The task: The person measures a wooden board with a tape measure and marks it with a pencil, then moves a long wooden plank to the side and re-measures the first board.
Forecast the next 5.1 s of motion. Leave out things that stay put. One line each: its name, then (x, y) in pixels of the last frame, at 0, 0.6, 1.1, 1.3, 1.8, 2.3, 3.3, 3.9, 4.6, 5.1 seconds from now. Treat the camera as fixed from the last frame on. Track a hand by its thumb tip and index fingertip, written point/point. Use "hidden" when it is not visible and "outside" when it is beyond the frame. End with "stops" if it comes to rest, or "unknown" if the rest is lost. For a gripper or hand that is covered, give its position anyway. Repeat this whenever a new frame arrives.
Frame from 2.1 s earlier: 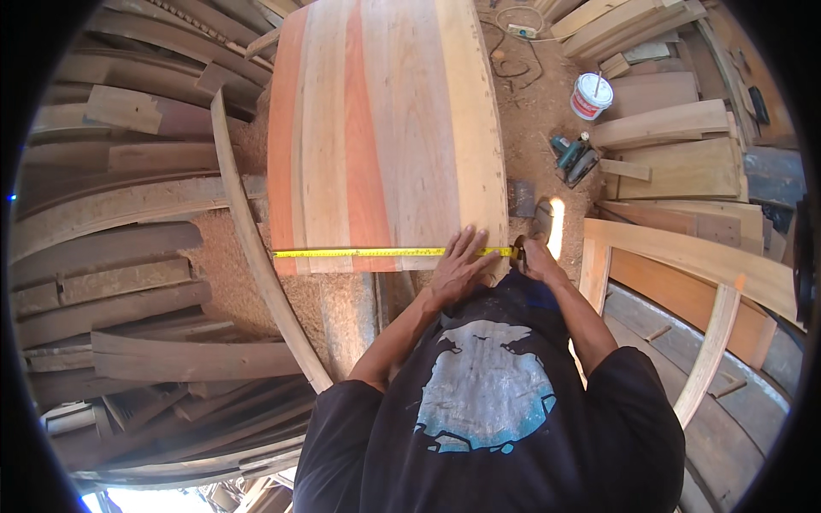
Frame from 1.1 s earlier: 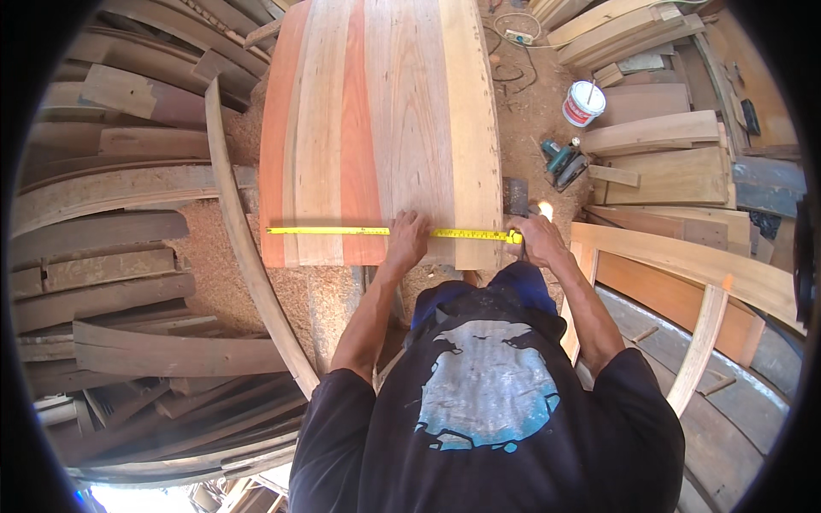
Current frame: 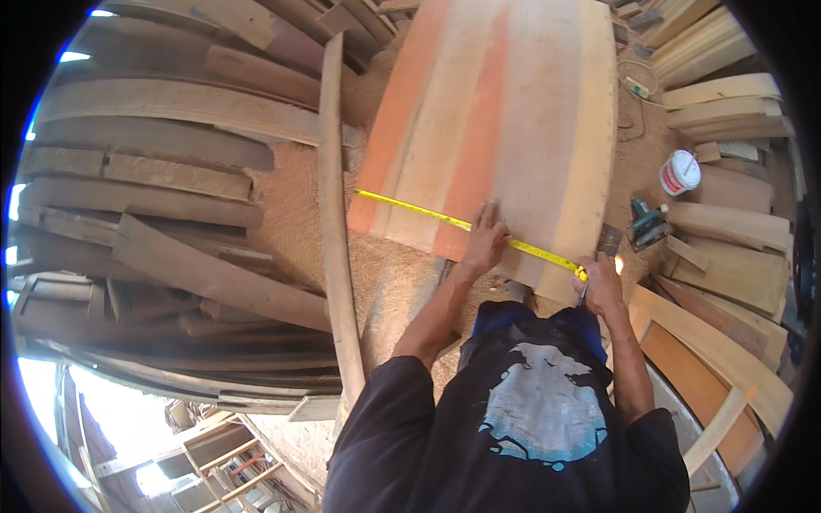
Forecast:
yellow tape measure: (581, 273) (608, 287) (591, 283) (588, 282) (592, 279) (601, 284) (582, 277) stops
dark pencil: (584, 294) (591, 282) (596, 273) (605, 300) (590, 313) (589, 308) (591, 304) (594, 304) stops
left hand: (505, 236)/(503, 230) (534, 258)/(533, 250) (549, 266)/(544, 255) (560, 270)/(552, 258) (567, 272)/(554, 258) stops
right hand: (575, 281)/(578, 261) (608, 291)/(604, 278) (596, 282)/(593, 272) (599, 279)/(602, 276) (581, 293)/(584, 289) (579, 290)/(583, 288) stops

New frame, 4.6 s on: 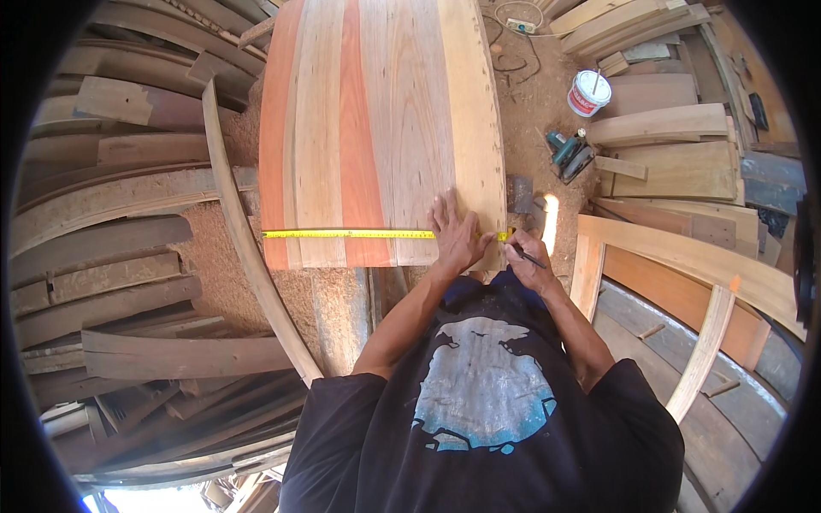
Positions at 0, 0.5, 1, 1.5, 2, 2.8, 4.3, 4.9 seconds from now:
yellow tape measure: (508, 235) (509, 235) (512, 234) (515, 235) (514, 234) (518, 232) (351, 317) (343, 334)
dark pencil: (527, 256) (529, 255) (530, 256) (551, 246) hidden hidden (425, 261) (444, 232)
long brown wooden plank: (246, 254) (246, 254) (246, 254) (246, 254) (246, 254) (246, 254) (246, 254) (262, 295)
right hand: (507, 248)/(511, 250) (508, 245)/(512, 247) (506, 246)/(512, 249) (524, 231)/(520, 229) (518, 219)/(512, 219) (506, 247)/(527, 232) (410, 277)/(408, 255) (430, 236)/(426, 229)

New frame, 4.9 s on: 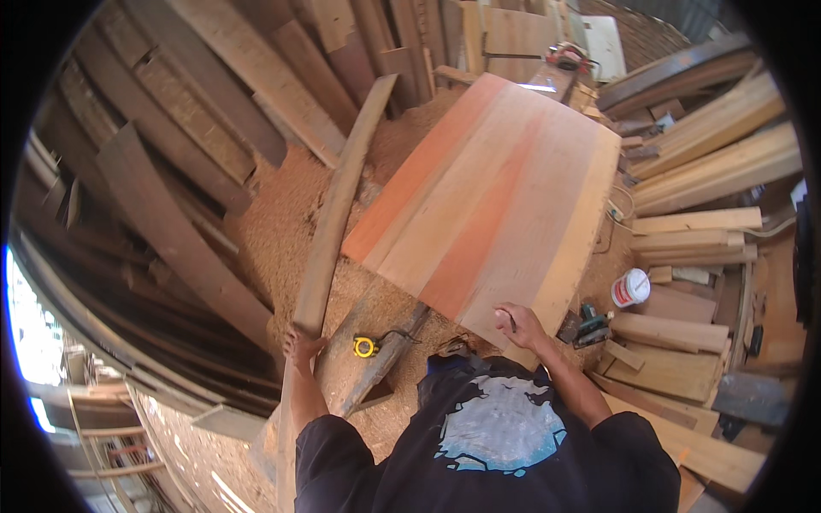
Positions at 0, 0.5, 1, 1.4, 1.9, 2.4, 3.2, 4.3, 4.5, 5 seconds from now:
dark pencil: (511, 321) (526, 314) (517, 307) (531, 302) (585, 320) (615, 317) (592, 244) (585, 216) (584, 211) (580, 211)
long brown wooden plank: (321, 263) (337, 251) (365, 259) (432, 257) (550, 234) (577, 239) (585, 225) (553, 278) (555, 281) (546, 290)
left hand: (326, 340)/(288, 318) (328, 343)/(315, 327) (360, 368)/(343, 347) (412, 369)/(389, 340) (491, 359)/(463, 330) (540, 325)/(511, 293) (549, 320)/(533, 281) (484, 391)/(481, 389) (487, 391)/(486, 391) (491, 389)/(491, 386)
right hand: (501, 317)/(498, 311) (517, 310)/(517, 304) (506, 304)/(507, 295) (522, 298)/(522, 290) (581, 316)/(580, 311) (612, 311)/(611, 308) (587, 240)/(586, 223) (584, 222)/(560, 195) stops

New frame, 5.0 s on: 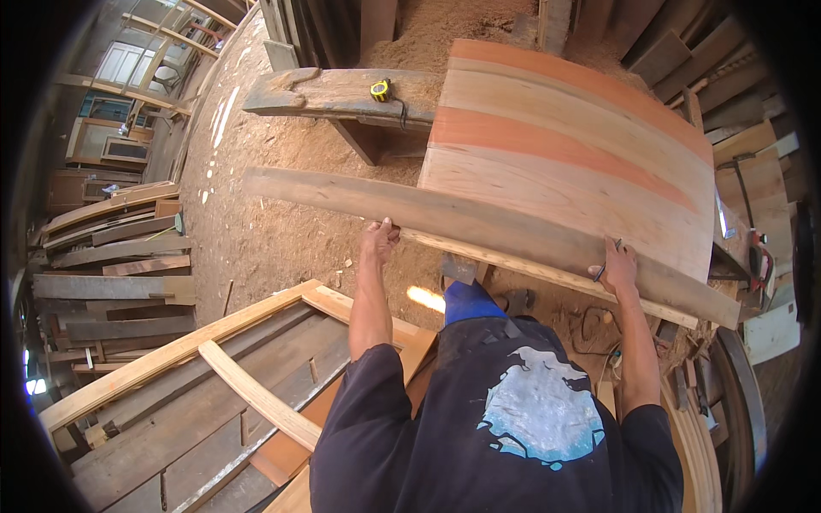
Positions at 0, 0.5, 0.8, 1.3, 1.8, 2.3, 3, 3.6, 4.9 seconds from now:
dark pencil: (602, 269) (621, 249) (620, 253) (620, 255) (621, 277) (621, 299) (635, 314) stops
long brown wooden plank: (494, 227) (488, 232) (486, 232) (487, 234) (502, 235) (574, 260) (572, 256) stops
left hand: (388, 217)/(391, 218) (396, 226)/(399, 230) (396, 224)/(398, 230) (395, 226)/(397, 231) (400, 220)/(400, 223) (375, 212)/(378, 218) (368, 224)/(372, 222) stops
right hand: (591, 270)/(609, 235) (597, 274)/(612, 242) (596, 279)/(612, 247) (595, 279)/(611, 248) (595, 277)/(613, 250) (628, 290)/(644, 294) (639, 307)/(635, 308) stops

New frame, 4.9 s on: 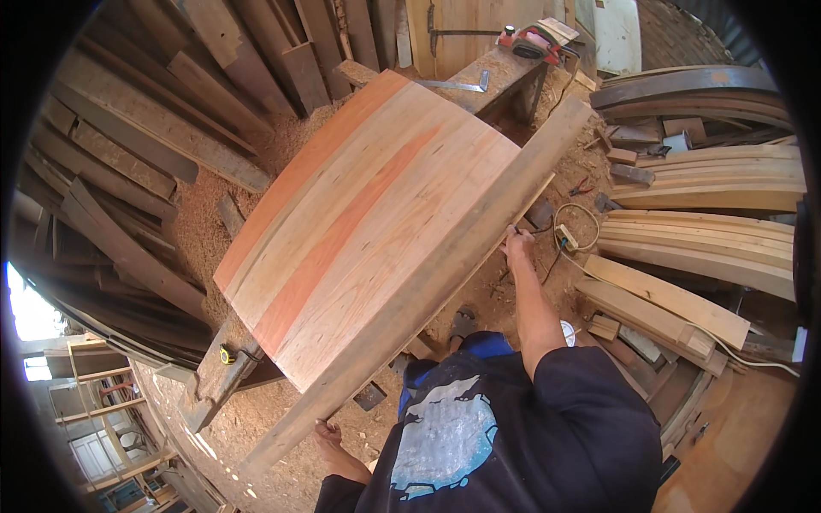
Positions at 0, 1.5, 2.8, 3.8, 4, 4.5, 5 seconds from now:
dark pencil: (513, 231) (514, 222) (537, 199) (514, 224) (504, 240) (505, 296) (523, 338)
long brown wooden plank: (423, 285) (424, 283) (378, 344) (367, 350) (362, 354) (355, 364) (402, 315)
left hand: (318, 420)/(320, 413) (317, 417)/(320, 412) (326, 414)/(330, 414) (328, 406)/(333, 406) (329, 404)/(336, 404) (346, 413)/(351, 413) (377, 337)/(373, 325)
right hand: (508, 226)/(509, 229) (510, 218)/(515, 226) (527, 196)/(526, 206) (505, 223)/(513, 232) (494, 241)/(500, 250) (489, 294)/(494, 306) (510, 330)/(514, 332)

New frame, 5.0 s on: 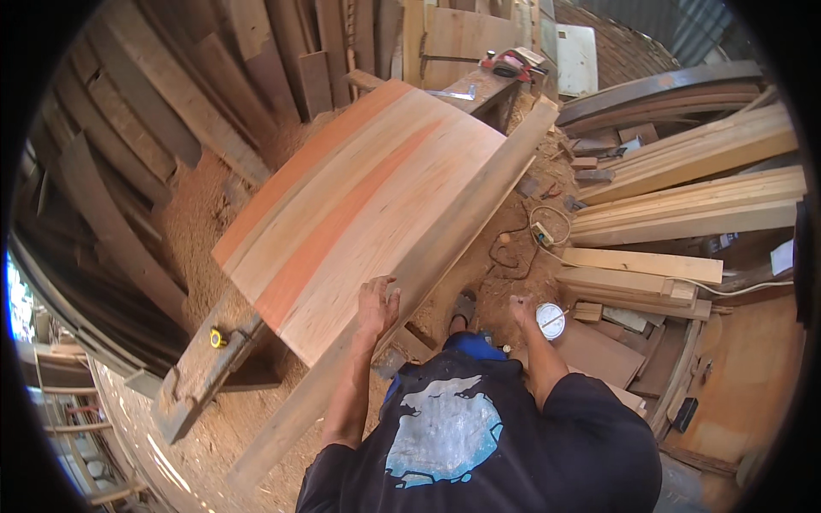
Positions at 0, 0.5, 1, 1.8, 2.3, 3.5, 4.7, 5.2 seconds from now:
dark pencil: (523, 303) (544, 256) (547, 188) (522, 181) (534, 168) (506, 204) (534, 188) (532, 164)
long brown wooden plank: (417, 272) (455, 225) (460, 219) (458, 224) hidden (436, 251) stops
left hand: (395, 292)/(392, 279) (453, 262)/(451, 228) (454, 250)/(452, 229) (449, 255)/(448, 236) unknown
right hand: (511, 295)/(513, 300) (536, 251)/(535, 254) (545, 184)/(545, 184) (520, 176)/(519, 177) (531, 163)/(531, 163) (502, 199)/(503, 198) (531, 184)/(529, 184) (530, 160)/(531, 160)

